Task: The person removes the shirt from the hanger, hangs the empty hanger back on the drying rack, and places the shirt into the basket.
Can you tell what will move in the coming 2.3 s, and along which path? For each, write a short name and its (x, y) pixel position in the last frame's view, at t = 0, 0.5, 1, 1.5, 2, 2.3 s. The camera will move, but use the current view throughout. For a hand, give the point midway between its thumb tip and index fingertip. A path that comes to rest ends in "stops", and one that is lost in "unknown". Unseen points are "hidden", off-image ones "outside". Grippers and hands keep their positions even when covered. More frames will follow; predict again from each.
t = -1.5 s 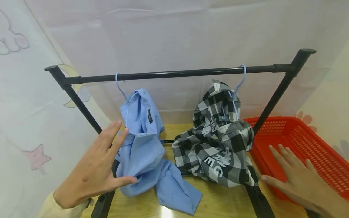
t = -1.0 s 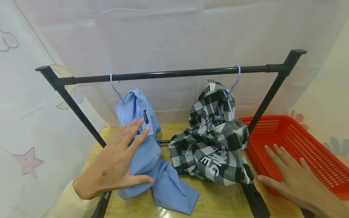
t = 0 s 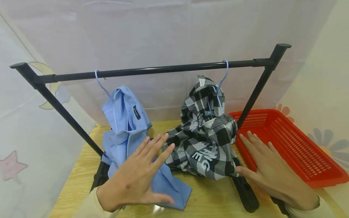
black and white plaid shirt: (203, 134) (203, 134) (206, 134) (209, 136) (210, 134) (208, 133)
left hand: (177, 174) (186, 179) (184, 166) (185, 161) unknown
right hand: (242, 152) (232, 144) (238, 145) (247, 144) (254, 139) (256, 142)

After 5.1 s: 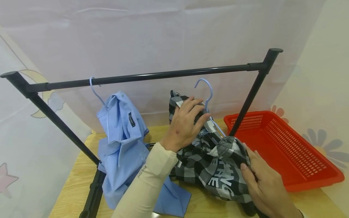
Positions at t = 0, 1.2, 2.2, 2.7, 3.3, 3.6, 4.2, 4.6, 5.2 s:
left hand: (211, 113) (211, 111) (209, 109) (208, 109) (207, 107) stops
right hand: (245, 155) (257, 166) (262, 171) (263, 172) (262, 170) (262, 171) (263, 167) (262, 169) (263, 178)

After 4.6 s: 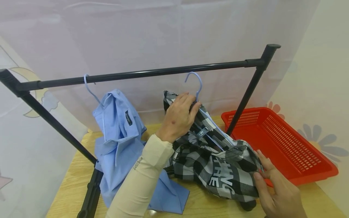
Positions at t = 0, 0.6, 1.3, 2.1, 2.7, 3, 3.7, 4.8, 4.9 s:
right hand: (260, 166) (261, 174) (262, 169) (259, 169) (257, 167) (256, 168) (255, 170) (248, 172) (247, 172)

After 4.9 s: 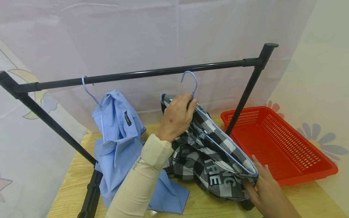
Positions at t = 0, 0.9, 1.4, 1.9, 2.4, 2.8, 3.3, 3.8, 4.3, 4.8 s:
left hand: (198, 103) (198, 103) (198, 104) (200, 106) (201, 107) (202, 108) (203, 108) (204, 108) (198, 106) (193, 104)
right hand: (247, 171) (239, 171) (245, 169) (243, 161) (238, 153) (237, 152) (238, 154) (239, 152) stops

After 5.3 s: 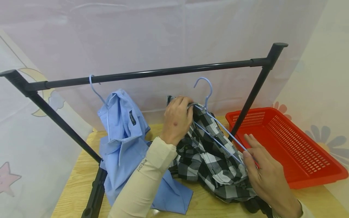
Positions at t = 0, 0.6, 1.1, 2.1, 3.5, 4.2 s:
left hand: (196, 103) (195, 103) (193, 103) (190, 103) (186, 103) (184, 104)
right hand: (247, 153) (249, 155) (250, 156) (250, 157) (252, 159) (254, 163)

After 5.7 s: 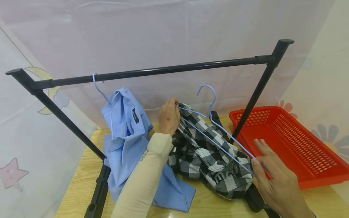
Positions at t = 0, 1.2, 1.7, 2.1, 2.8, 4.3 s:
left hand: (182, 103) (178, 104) (177, 105) (175, 106) (174, 106) (172, 110)
right hand: (255, 161) (257, 164) (258, 166) (258, 167) (260, 168) (266, 167)

